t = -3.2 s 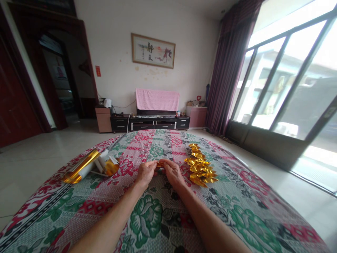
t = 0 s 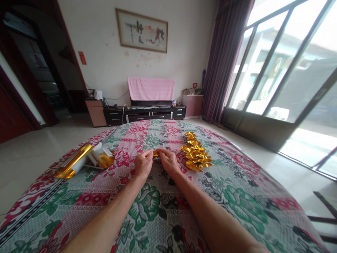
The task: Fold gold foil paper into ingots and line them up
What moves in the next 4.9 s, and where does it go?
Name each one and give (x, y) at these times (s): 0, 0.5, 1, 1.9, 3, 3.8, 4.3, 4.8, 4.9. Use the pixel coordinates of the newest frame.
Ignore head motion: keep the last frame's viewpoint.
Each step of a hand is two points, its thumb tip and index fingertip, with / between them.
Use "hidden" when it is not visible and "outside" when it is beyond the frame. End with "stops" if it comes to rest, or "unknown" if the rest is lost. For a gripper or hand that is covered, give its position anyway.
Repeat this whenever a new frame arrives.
left hand: (151, 152)/(153, 149) (151, 152)/(153, 150) (151, 153)/(154, 150) (150, 153)/(153, 150) (151, 152)/(154, 150) (147, 150)/(150, 147) (149, 149)/(152, 146) (150, 150)/(151, 143) (150, 150)/(150, 142)

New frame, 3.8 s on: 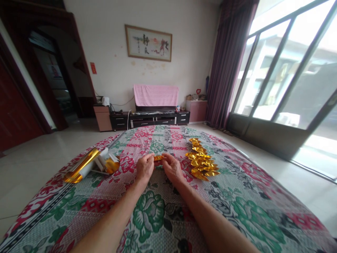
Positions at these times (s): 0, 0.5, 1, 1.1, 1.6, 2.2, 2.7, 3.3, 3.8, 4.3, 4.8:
gold foil ingot: (158, 158) (161, 158) (162, 156) (162, 155) (163, 155) (163, 157) (162, 157) (185, 147) (191, 150) (192, 152) (191, 154)
left hand: (152, 157)/(155, 153) (154, 155)/(157, 152) (155, 156)/(156, 150) (155, 157)/(155, 149) (156, 158)/(159, 156) (156, 159)/(159, 157) (155, 158)/(158, 158) (178, 147)/(181, 148) (184, 150)/(188, 149) (183, 152)/(188, 151) (183, 153)/(189, 151)
right hand: (164, 160)/(161, 155) (163, 161)/(159, 160) (165, 158)/(161, 158) (164, 158)/(162, 158) (166, 159)/(163, 155) (169, 156)/(167, 157) (172, 156)/(168, 152) (198, 146)/(194, 141) (202, 152)/(197, 147) (201, 152)/(196, 148) (200, 153)/(194, 149)

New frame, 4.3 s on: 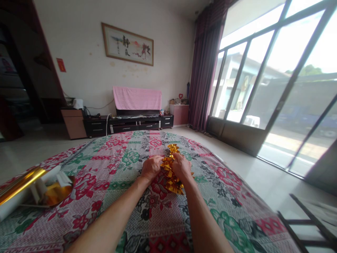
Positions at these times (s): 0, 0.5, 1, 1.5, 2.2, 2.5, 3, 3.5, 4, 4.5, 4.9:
gold foil sheet with white back: hidden hidden hidden hidden hidden hidden hidden hidden hidden (84, 188) (104, 164)
left hand: (159, 161)/(164, 159) (159, 162)/(166, 159) (156, 160)/(162, 157) (130, 172)/(135, 174) (90, 180)/(101, 172) (78, 178)/(90, 168) (54, 177)/(64, 163) (57, 176)/(66, 165) (57, 178)/(65, 166) (57, 180)/(65, 168) (66, 178)/(74, 164)
right hand: (177, 160)/(172, 155) (176, 160)/(171, 156) (171, 157)/(166, 153) (138, 182)/(131, 173) (136, 180)/(131, 180) (118, 181)/(117, 180) (77, 183)/(79, 185) (79, 183)/(80, 186) (77, 184)/(79, 188) (86, 184)/(82, 178) (106, 166)/(109, 157)

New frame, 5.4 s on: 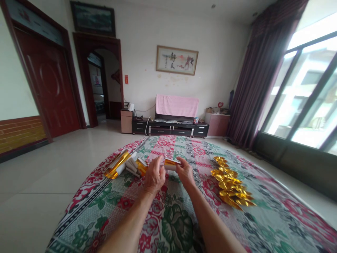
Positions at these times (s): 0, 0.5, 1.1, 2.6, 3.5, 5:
gold foil sheet with white back: (171, 165) (177, 175) (177, 177) (183, 180) (184, 178) (177, 172)
left hand: (162, 167)/(163, 156) (170, 171)/(169, 166) (172, 178)/(174, 176) (175, 180)/(183, 178) (181, 188)/(187, 185) (176, 172)/(174, 164)
right hand: (177, 164)/(176, 158) (187, 175)/(183, 169) (184, 171)/(181, 170) (186, 167)/(181, 167) (187, 169)/(186, 164) (182, 170)/(182, 166)

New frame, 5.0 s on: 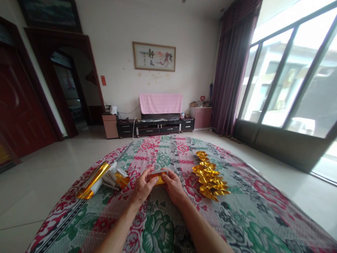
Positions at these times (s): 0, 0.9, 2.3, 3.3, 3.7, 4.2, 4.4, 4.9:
gold foil sheet with white back: (158, 177) (159, 178) (159, 180) (160, 185) (160, 184) (160, 182) (159, 183) (159, 185)
left hand: (157, 177)/(155, 169) (154, 174)/(155, 180) (154, 176)/(156, 178) (155, 180)/(155, 182) (155, 180)/(156, 181) (158, 183)/(157, 183) (158, 185)/(157, 184) (158, 187)/(156, 184)
right hand: (162, 175)/(162, 170) (164, 172)/(162, 171) (166, 174)/(164, 174) (167, 180)/(165, 181) (166, 180)/(165, 176) (164, 184)/(164, 182) (164, 186)/(164, 182) (163, 188)/(163, 184)

